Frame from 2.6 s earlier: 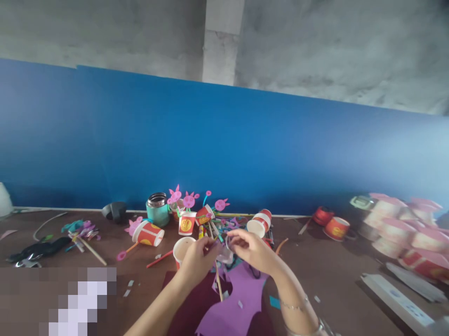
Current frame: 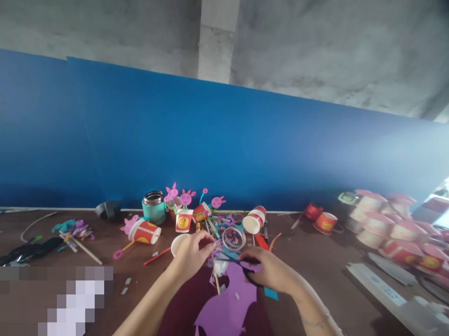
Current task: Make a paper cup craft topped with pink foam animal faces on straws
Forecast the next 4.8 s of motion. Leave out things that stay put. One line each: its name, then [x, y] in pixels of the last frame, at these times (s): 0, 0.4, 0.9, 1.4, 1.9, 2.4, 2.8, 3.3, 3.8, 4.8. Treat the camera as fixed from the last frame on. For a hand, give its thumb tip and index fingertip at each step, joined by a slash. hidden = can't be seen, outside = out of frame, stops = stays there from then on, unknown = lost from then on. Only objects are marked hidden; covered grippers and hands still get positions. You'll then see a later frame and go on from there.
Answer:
bunch of purple and orange strips: hidden [213, 275] [215, 273] [214, 268] [204, 271] [216, 256] [218, 254] [222, 250] [218, 247] [214, 238]
black-handled scissors: [241, 264] [234, 261] [222, 272] [222, 281] stops
small roll of clear tape: [220, 267] [223, 267] [226, 267] stops
left hand: [215, 244]/[214, 246] [217, 240]/[214, 239] [216, 238]/[212, 238] [214, 234]/[211, 238] [213, 234]/[212, 226] [215, 241]/[217, 232] [219, 250]/[229, 239] [215, 235]/[216, 243] [219, 236]/[218, 239] [218, 240]/[215, 244]
right hand: [250, 275]/[238, 261] [237, 266]/[234, 248] [225, 280]/[220, 265] [226, 240]/[218, 233] [210, 233]/[211, 241] [224, 218]/[224, 227] [232, 214]/[230, 226] [223, 226]/[223, 235] [214, 229]/[211, 234] [215, 236]/[216, 243]

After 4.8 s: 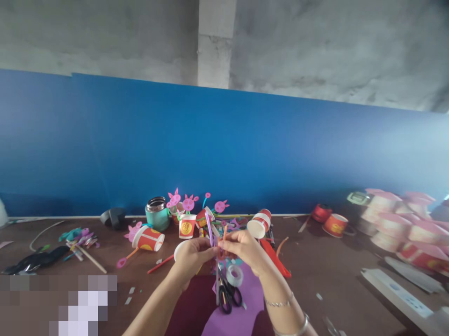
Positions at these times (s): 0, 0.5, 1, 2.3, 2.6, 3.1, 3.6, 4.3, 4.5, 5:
red and white paper cup: [180, 251] [180, 251] [180, 251] [180, 251] [187, 259] [203, 260] [203, 261] [200, 262] [202, 267] [205, 267]
bunch of purple and orange strips: [217, 245] [217, 244] [214, 244] [219, 249] [225, 233] [216, 244] [212, 254] [205, 249] [208, 246] [217, 238]
left hand: [221, 247]/[218, 251] [221, 249]/[220, 254] [216, 239]/[215, 239] [219, 253]/[214, 260] [195, 253]/[186, 222] [205, 270]/[201, 243] [209, 276]/[202, 245] [211, 272]/[203, 244] [213, 276]/[205, 247] [205, 270]/[206, 248]
right hand: [218, 242]/[220, 250] [214, 243]/[215, 246] [222, 227]/[221, 233] [211, 242]/[215, 252] [224, 225]/[223, 231] [208, 246]/[202, 245] [205, 255]/[197, 255] [207, 256]/[202, 263] [204, 254]/[201, 260] [210, 240]/[205, 239]

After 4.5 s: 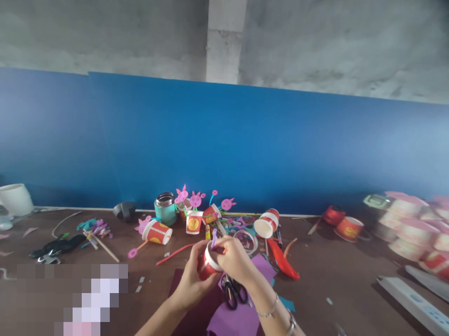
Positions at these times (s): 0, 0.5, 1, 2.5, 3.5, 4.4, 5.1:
red and white paper cup: [209, 262] [213, 263] [212, 262] [212, 271] [215, 270] [216, 268] [204, 244]
bunch of purple and orange strips: [215, 243] [224, 235] [214, 239] hidden hidden hidden [210, 247]
left hand: [220, 272]/[212, 243] [212, 265]/[213, 244] [211, 265]/[211, 248] [221, 289]/[222, 261] [224, 287]/[224, 262] [225, 281]/[224, 261] [210, 257]/[201, 235]
right hand: [211, 251]/[208, 255] [217, 237]/[212, 235] [215, 239]/[213, 235] [214, 261]/[212, 272] [218, 264]/[209, 270] [217, 262]/[209, 267] [215, 239]/[218, 249]

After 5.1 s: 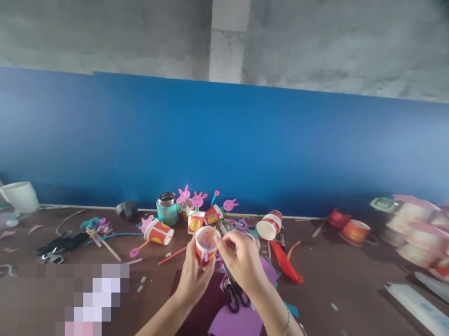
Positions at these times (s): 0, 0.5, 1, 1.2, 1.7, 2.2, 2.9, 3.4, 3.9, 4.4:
red and white paper cup: [206, 245] [202, 245] [209, 254] [211, 255] [204, 248] [207, 253] [212, 260] [212, 261] [213, 261] [218, 264]
bunch of purple and orange strips: [211, 248] [207, 261] [219, 263] [217, 258] [213, 246] [214, 262] [226, 286] [227, 288] [225, 284] [214, 283]
left hand: [212, 258]/[203, 236] [210, 257]/[197, 238] [208, 259]/[199, 240] [208, 261]/[202, 243] [208, 257]/[197, 239] [212, 262]/[200, 240] [220, 272]/[211, 247] [220, 272]/[212, 247] [220, 273]/[212, 246] [225, 289]/[218, 253]
right hand: [216, 240]/[219, 251] [213, 279]/[220, 291] [224, 247]/[221, 258] [219, 261]/[211, 266] [216, 253]/[205, 248] [220, 234]/[217, 235] [221, 255]/[214, 259] [224, 253]/[218, 260] [222, 242]/[216, 245] [219, 243]/[220, 246]

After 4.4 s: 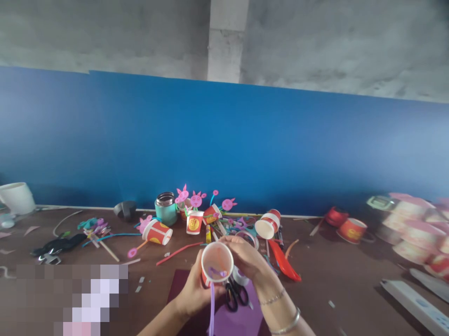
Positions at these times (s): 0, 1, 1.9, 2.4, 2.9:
red and white paper cup: [217, 264] [218, 255] [226, 228] [223, 229] hidden
bunch of purple and orange strips: [213, 283] [205, 261] [225, 222] [221, 223] [214, 226]
left hand: [224, 289]/[217, 252] [211, 265]/[205, 239] [207, 229]/[213, 232] [205, 218]/[209, 218] [214, 222]/[214, 225]
right hand: [218, 243]/[219, 246] [222, 244]/[219, 247] [219, 238]/[247, 205] [219, 240]/[243, 206] unknown

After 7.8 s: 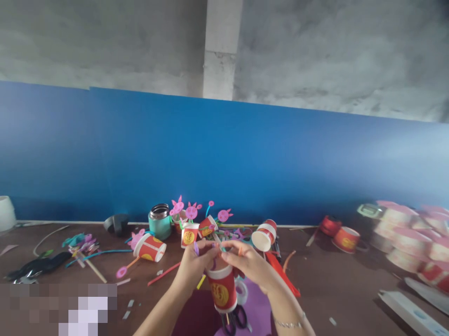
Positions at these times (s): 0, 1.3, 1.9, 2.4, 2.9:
red and white paper cup: [223, 287] [216, 298] [215, 300] [217, 274] [217, 284]
left hand: [221, 247]/[222, 249] [223, 248]/[222, 258] [222, 246]/[223, 242] [210, 237]/[210, 246] [217, 244]/[219, 252]
right hand: [223, 254]/[221, 246] [217, 259]/[218, 271] [222, 265]/[226, 276] [225, 252]/[226, 261] unknown

